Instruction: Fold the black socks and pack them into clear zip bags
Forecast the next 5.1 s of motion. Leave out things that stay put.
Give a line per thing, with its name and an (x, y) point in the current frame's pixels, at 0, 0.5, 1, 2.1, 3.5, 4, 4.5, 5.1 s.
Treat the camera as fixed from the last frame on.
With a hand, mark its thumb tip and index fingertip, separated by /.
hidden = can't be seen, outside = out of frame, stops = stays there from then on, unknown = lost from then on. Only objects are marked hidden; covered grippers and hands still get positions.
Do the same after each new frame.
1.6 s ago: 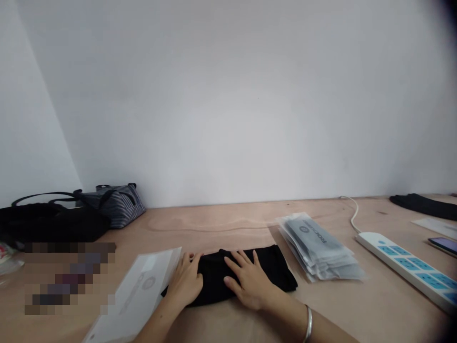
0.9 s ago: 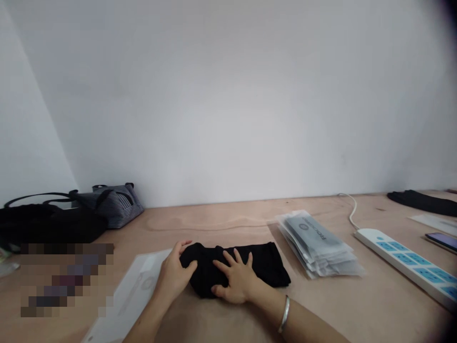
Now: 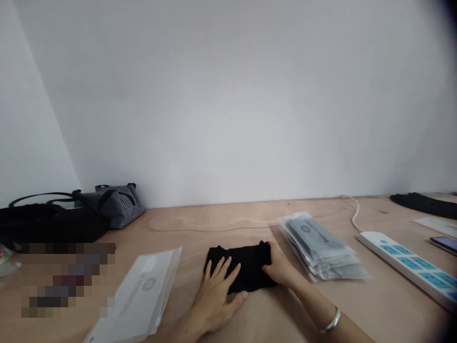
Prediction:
black sock-like fabric piece: (239, 268) (234, 269) (235, 271) (239, 280) (253, 259) (249, 273) (247, 277) (234, 293)
frosted zip bag with logo: (139, 294) (139, 294) (139, 294) (139, 294) (213, 285) (213, 285) (212, 283) (223, 264)
left hand: (243, 290)/(241, 263) (198, 250)/(202, 247) (230, 279)/(232, 255) (224, 269)/(229, 256) (229, 267)/(231, 278) (228, 268)/(232, 277) (230, 263)/(233, 275) (230, 289)/(237, 282)
right hand: (268, 266)/(267, 242) (229, 255)/(224, 238) (243, 299)/(235, 255) (252, 270)/(245, 256) (251, 271)/(245, 251) (243, 280)/(233, 267) (231, 287)/(225, 270) (251, 332)/(239, 279)

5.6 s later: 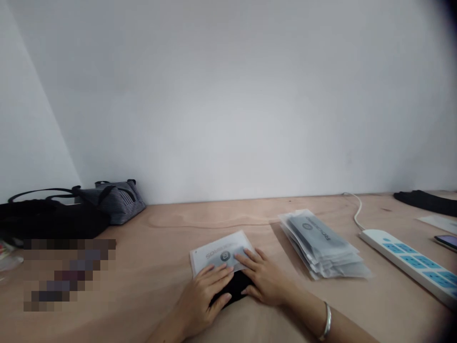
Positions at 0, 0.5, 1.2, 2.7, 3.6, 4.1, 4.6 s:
black sock-like fabric piece: (230, 283) (230, 282) (231, 278) (232, 274) (234, 270) (233, 261) (311, 228)
frosted zip bag with logo: (223, 259) (226, 262) (228, 266) (230, 268) (233, 267) (233, 258) (311, 227)
left hand: (229, 298)/(238, 274) (221, 291)/(232, 274) (217, 285)/(228, 280) (195, 293)/(201, 299) (230, 284)/(231, 257) (197, 248)/(204, 244) (209, 253)/(212, 247)
right hand: (243, 297)/(235, 270) (251, 290)/(241, 274) (252, 278)/(245, 279) (264, 289)/(266, 298) (244, 313)/(230, 262) (249, 274)/(226, 264) (294, 228)/(291, 215)

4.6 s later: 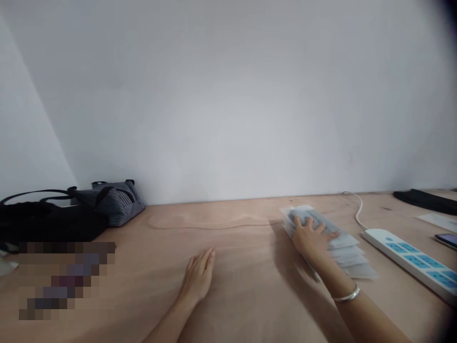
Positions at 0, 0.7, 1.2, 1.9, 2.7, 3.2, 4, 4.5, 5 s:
black sock-like fabric piece: (316, 230) (315, 227) (315, 227) (315, 227) (315, 227) (315, 227) (315, 227) (319, 229) (227, 249)
frosted zip bag with logo: (316, 229) (315, 227) (315, 227) (315, 227) (315, 227) (315, 227) (317, 227) (319, 229) (228, 251)
left hand: (213, 256)/(214, 249) (231, 275)/(223, 256) (231, 276)/(221, 255) unknown
right hand: (299, 229)/(294, 216) (245, 278)/(246, 254) unknown

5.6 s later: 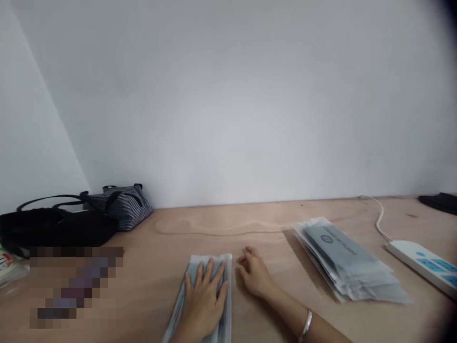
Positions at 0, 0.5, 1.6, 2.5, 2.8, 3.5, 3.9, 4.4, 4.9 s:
black sock-like fabric piece: (200, 297) (200, 301) (201, 298) (201, 301) (202, 301) (206, 300) (259, 271) (275, 257) (276, 256)
frosted zip bag with logo: (201, 298) (203, 302) (203, 298) (204, 299) (205, 299) (205, 297) (205, 299) (174, 297) (157, 299)
left hand: (226, 283)/(224, 263) (221, 280)/(222, 262) (220, 268)/(224, 254) (223, 269)/(223, 255) (222, 268)/(223, 255) (210, 278)/(212, 261) (217, 289)/(215, 269) (212, 293)/(206, 268) (234, 305)/(230, 274)
right hand: (243, 267)/(239, 262) (227, 250)/(230, 253) (228, 254)/(228, 259) (233, 300)/(229, 308) (233, 330)/(230, 335) (211, 278)/(219, 269) (265, 263)/(271, 256) (266, 267)/(263, 251) (283, 259)/(283, 245)

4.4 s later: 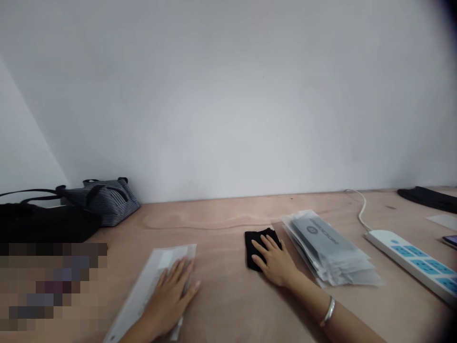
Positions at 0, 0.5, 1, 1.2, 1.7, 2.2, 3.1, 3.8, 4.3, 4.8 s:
black sock-like fabric piece: (262, 250) (263, 249) (260, 248) (255, 249) (246, 253) (236, 253) (230, 251) (226, 271) (235, 282) (238, 282)
frosted zip bag with logo: (156, 293) (128, 297) stops
left hand: (199, 287)/(194, 262) (221, 297)/(218, 268) (223, 294)/(217, 268) (206, 276)/(199, 261) (242, 292)/(247, 270) (217, 266)/(198, 247) (207, 239)/(206, 230) (186, 307)/(192, 297) (230, 300)/(227, 267) (229, 300)/(226, 267)
right hand: (254, 259)/(252, 244) (270, 251)/(271, 238) (267, 244)/(259, 230) (232, 249)/(225, 243) (260, 247)/(253, 240) (258, 250)/(253, 239) (261, 239)/(251, 235) (290, 289)/(279, 293) (247, 294)/(246, 259) (287, 236)/(286, 222)

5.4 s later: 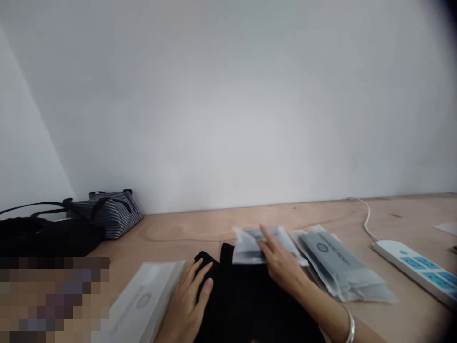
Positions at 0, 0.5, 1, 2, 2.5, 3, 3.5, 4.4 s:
frosted zip bag with black fabric packed inside: (266, 245) (218, 302) (209, 307) (204, 311) stops
left hand: (209, 282)/(212, 265) (213, 291)/(213, 274) (201, 299)/(199, 298) (224, 294)/(224, 271) (223, 295)/(224, 273) (222, 295)/(223, 273) (223, 295)/(224, 273) (217, 294)/(216, 269)
right hand: (274, 256)/(258, 241) (250, 314)/(242, 273) outside/(246, 283) (228, 261)/(228, 274) (226, 277)/(229, 291) outside outside (220, 289)/(223, 290)

